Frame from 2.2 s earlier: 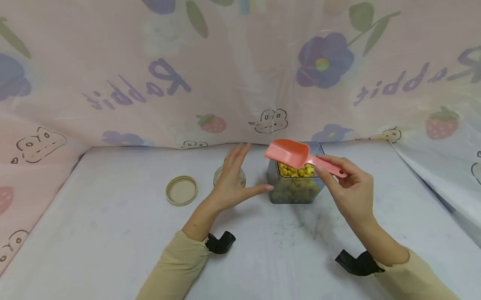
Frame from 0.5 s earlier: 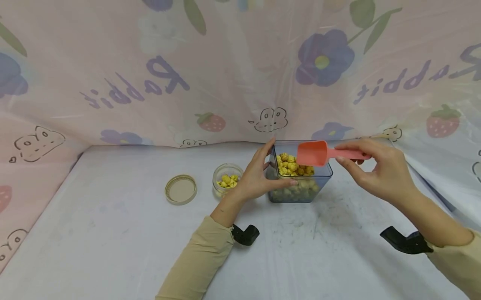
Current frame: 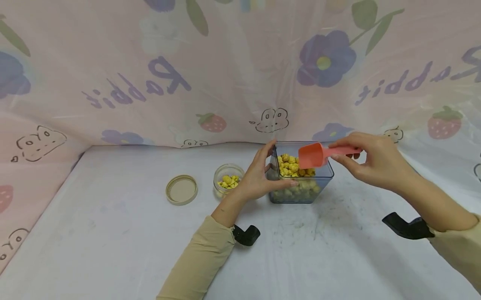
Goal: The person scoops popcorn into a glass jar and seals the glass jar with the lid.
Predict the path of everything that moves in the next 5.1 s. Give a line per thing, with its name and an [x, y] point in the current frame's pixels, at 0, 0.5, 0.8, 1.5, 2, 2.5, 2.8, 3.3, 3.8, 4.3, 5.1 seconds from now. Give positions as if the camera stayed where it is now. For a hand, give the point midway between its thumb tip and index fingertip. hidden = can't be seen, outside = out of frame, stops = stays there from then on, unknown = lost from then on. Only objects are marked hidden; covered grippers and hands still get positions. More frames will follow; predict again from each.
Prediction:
pink plastic scoop: [321, 154] [318, 153] [314, 155] [309, 160] [308, 159] [313, 156] [316, 156] [316, 155] [313, 156] [306, 159] [284, 165]
left hand: [288, 160] [288, 161] [288, 161] [288, 160] [288, 161] [287, 161] [288, 160] [287, 160] [283, 160] [268, 162] [239, 171]
right hand: [335, 155] [331, 152] [327, 153] [327, 159] [325, 159] [332, 158] [335, 157] [338, 158] [336, 160] [329, 162] [309, 171]

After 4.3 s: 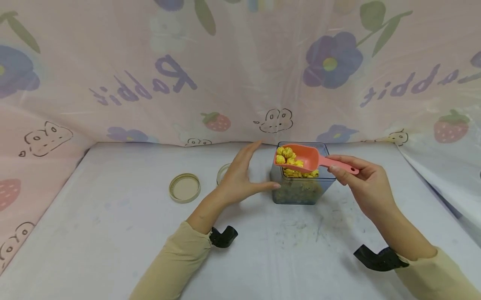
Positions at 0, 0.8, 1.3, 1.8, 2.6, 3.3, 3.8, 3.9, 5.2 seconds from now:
pink plastic scoop: [310, 160] [288, 166] [279, 171] [267, 180] stops
left hand: [272, 162] [243, 170] [236, 175] stops
right hand: [333, 163] [313, 172] [300, 178] [284, 187] [279, 190] [278, 185] [279, 182] [278, 182] [282, 189]

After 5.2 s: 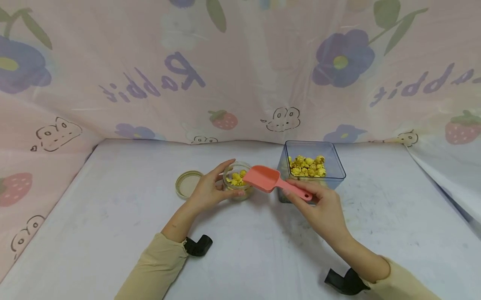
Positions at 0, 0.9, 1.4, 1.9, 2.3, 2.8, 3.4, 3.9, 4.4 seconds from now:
pink plastic scoop: [272, 180] [279, 178] [287, 172] [305, 165] [317, 159] [326, 161] [329, 163] [332, 163] [336, 162]
left hand: [241, 177] [243, 175] [252, 168] [267, 165] [279, 164] [294, 163] [300, 161] stops
right hand: [289, 189] [298, 186] [311, 182] [330, 175] [344, 170] [351, 168] [352, 168] [354, 164] [354, 161]

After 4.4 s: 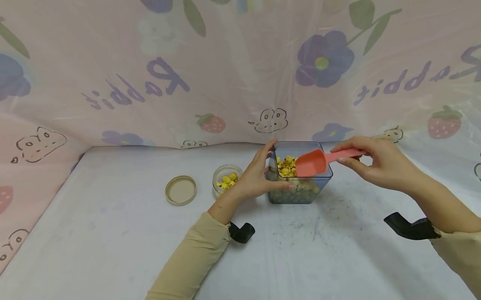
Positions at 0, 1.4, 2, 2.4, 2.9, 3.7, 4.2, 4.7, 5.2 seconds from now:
pink plastic scoop: [322, 161] [308, 161] [309, 158] [313, 157] [316, 155] [316, 157] [311, 159] [299, 162] [286, 167]
left hand: [287, 161] [288, 161] [288, 161] [288, 161] [288, 161] [284, 162] [269, 164] [253, 163] [235, 167]
right hand: [339, 160] [325, 161] [329, 159] [332, 158] [337, 158] [337, 162] [333, 163] [323, 166] [309, 172]

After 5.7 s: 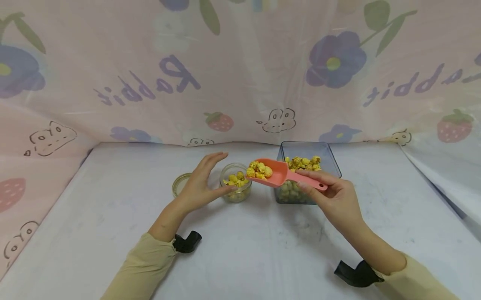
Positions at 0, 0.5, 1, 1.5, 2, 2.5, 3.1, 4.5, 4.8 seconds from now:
pink plastic scoop: [280, 174] [272, 178] [267, 181] [265, 179] [264, 179] [267, 178] [269, 182] [309, 155] [317, 154]
left hand: [233, 172] [232, 176] [233, 178] [234, 178] [233, 178] [233, 178] [233, 178] [253, 162] [265, 160]
right hand: [301, 181] [291, 186] [283, 190] [279, 186] [276, 183] [281, 182] [286, 191] [334, 164] [343, 162]

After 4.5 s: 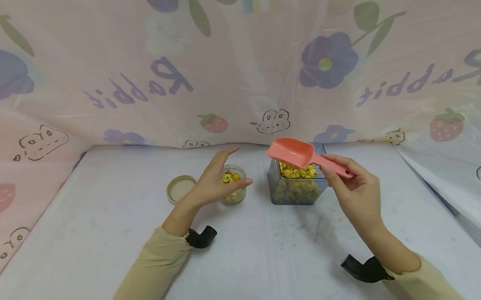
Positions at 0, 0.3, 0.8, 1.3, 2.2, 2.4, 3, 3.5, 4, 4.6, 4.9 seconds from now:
pink plastic scoop: [303, 156] [310, 154] [316, 156] [321, 158] [317, 158] [313, 159] [314, 157] [307, 163] [306, 166] [309, 165] [311, 164]
left hand: [247, 164] [259, 161] [271, 162] [283, 163] [287, 160] stops
right hand: [327, 165] [336, 163] [341, 164] [344, 163] [332, 158] [328, 158] [331, 157] [324, 163] [322, 165] [327, 163] [330, 162]

